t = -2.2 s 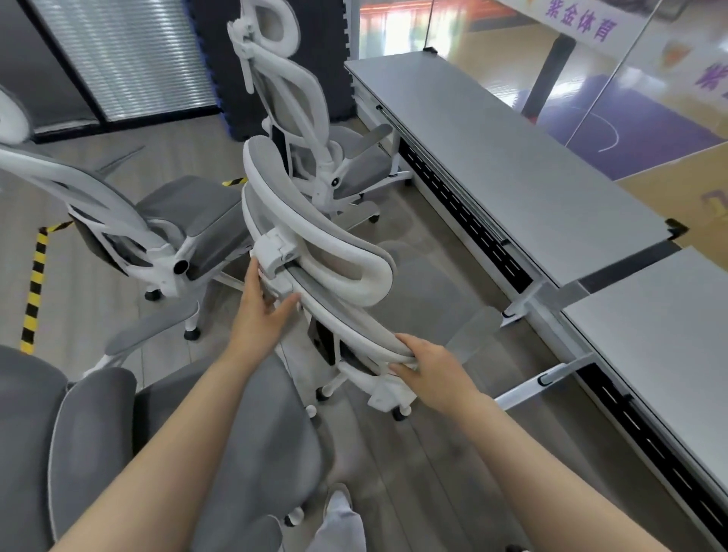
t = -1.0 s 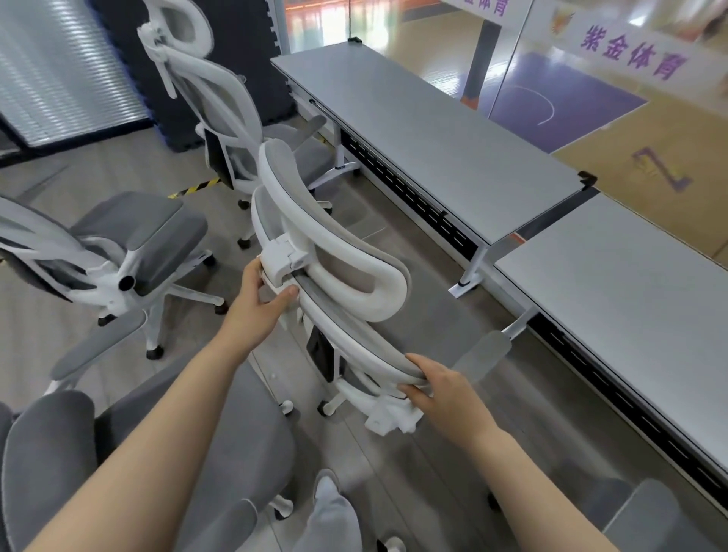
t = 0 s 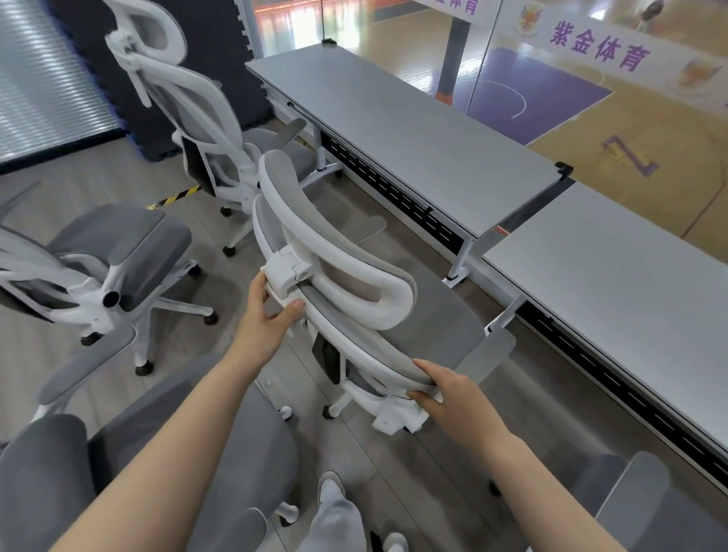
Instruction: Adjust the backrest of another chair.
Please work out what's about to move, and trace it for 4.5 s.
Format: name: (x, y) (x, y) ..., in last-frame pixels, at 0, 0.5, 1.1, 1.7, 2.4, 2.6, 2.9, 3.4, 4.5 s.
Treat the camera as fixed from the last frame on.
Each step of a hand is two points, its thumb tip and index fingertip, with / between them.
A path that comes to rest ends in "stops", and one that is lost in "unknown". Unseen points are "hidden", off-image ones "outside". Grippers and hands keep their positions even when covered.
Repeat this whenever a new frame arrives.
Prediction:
grey mesh office chair with white frame: (91, 467) (91, 467) (91, 467) (78, 484) (77, 505) (84, 506) (100, 503) (126, 502) (110, 545)
left hand: (301, 301)/(278, 268) (289, 330)/(255, 295) (45, 551)/(32, 500) outside outside outside outside outside outside
right hand: (411, 390)/(413, 358) (411, 404)/(412, 365) (265, 516)/(251, 458) outside outside outside outside outside outside

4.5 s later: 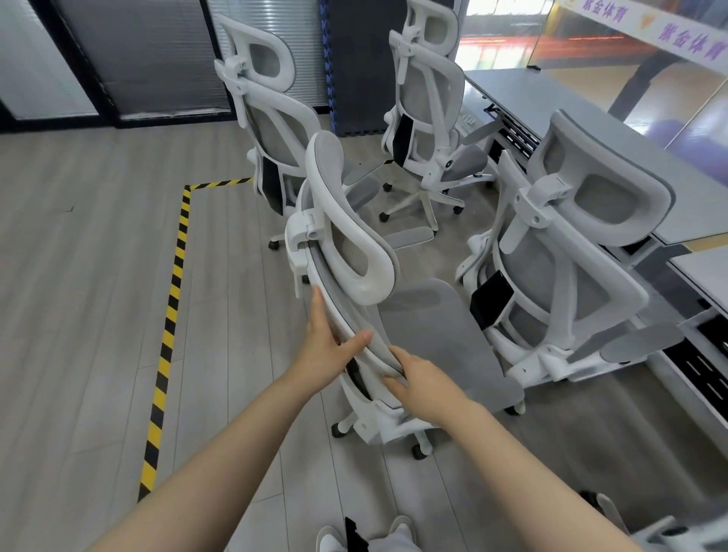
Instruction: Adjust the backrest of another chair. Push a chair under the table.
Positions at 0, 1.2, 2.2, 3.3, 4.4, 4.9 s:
grey mesh office chair with white frame: (384, 319) (382, 47) stops
left hand: (373, 330)/(321, 277) (2, 323)/(3, 310) outside (192, 10)/(198, 5) (340, 17)/(350, 16) (383, 32)/(402, 32)
right hand: (382, 376)/(383, 355) (141, 260)/(158, 235) (83, 78)/(102, 71) (234, 19)/(250, 21) (348, 34)/(359, 38) (396, 20)/(408, 21)

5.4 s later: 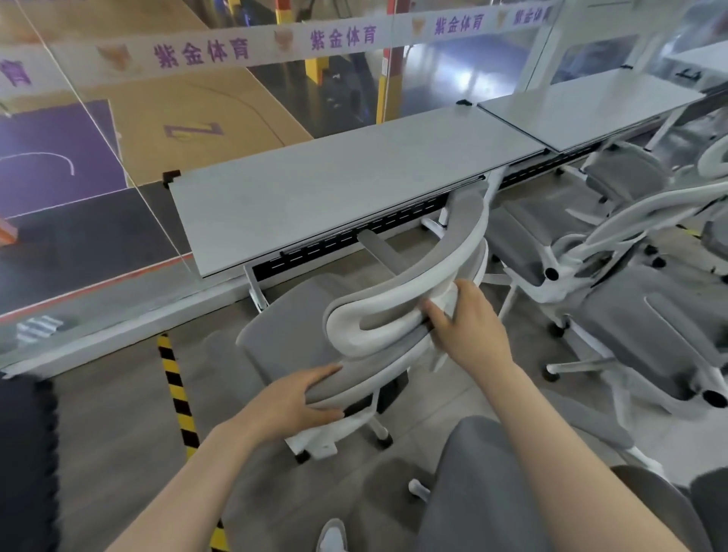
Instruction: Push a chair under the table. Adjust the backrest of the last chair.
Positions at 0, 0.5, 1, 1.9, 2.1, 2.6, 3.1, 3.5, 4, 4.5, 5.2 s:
grey mesh office chair with white frame: (370, 347) (402, 374) (431, 361) (446, 321) (447, 319) (445, 318) (436, 313) (429, 326) stops
grey mesh office chair with white frame: (535, 501) (535, 501) (535, 501) (535, 501) (535, 501) (535, 501) (535, 501) (535, 501) (535, 501) outside outside
left hand: (345, 411)/(343, 359) (354, 456)/(368, 400) (401, 412)/(405, 362) (445, 343)/(436, 306) (450, 342)/(439, 305) (450, 343)/(440, 305) (437, 350)/(431, 314) (473, 394)/(480, 350) outside outside outside
right hand: (422, 298)/(449, 287) (468, 360)/(502, 343) (509, 332)/(539, 318) (530, 266)/(542, 267) (533, 261)/(544, 263) (533, 264)/(541, 262) (549, 300)/(580, 272) (655, 470)/(695, 435) outside outside outside

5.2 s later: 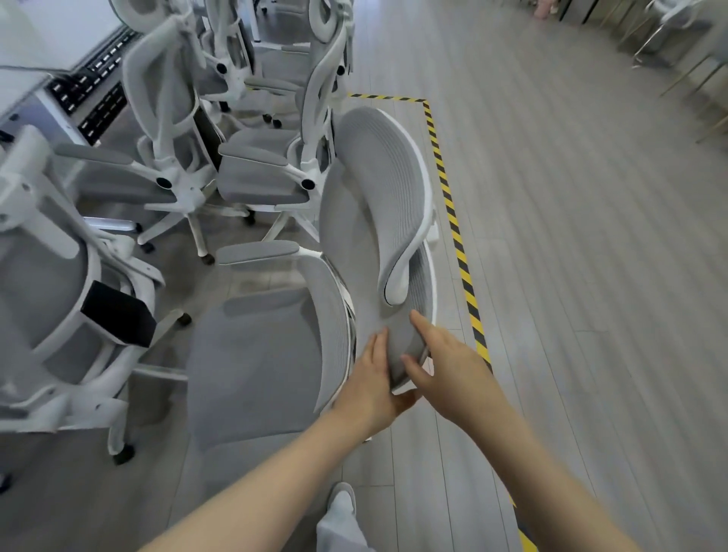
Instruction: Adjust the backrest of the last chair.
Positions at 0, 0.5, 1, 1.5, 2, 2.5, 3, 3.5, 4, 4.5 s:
grey mesh office chair with white frame: (336, 313) (323, 373) (344, 398) (431, 439) (429, 409) (369, 318) (334, 272) (309, 253) (288, 251) (284, 250)
left hand: (422, 388)/(381, 325) (346, 446)/(344, 389) (349, 477)/(339, 425) outside/(419, 472) (437, 510)/(429, 434) (396, 392)/(377, 340) (374, 333)/(353, 295) (349, 310)/(325, 275) (311, 314)/(293, 275) (308, 319)/(286, 278)
right hand: (403, 349)/(415, 302) (421, 393)/(423, 355) (436, 314)/(447, 278) (527, 371)/(533, 332) (527, 348)/(546, 306) (457, 250)/(462, 226) (413, 201)/(418, 178) (366, 176)/(370, 162) (342, 183)/(343, 165) (341, 184)/(340, 152)

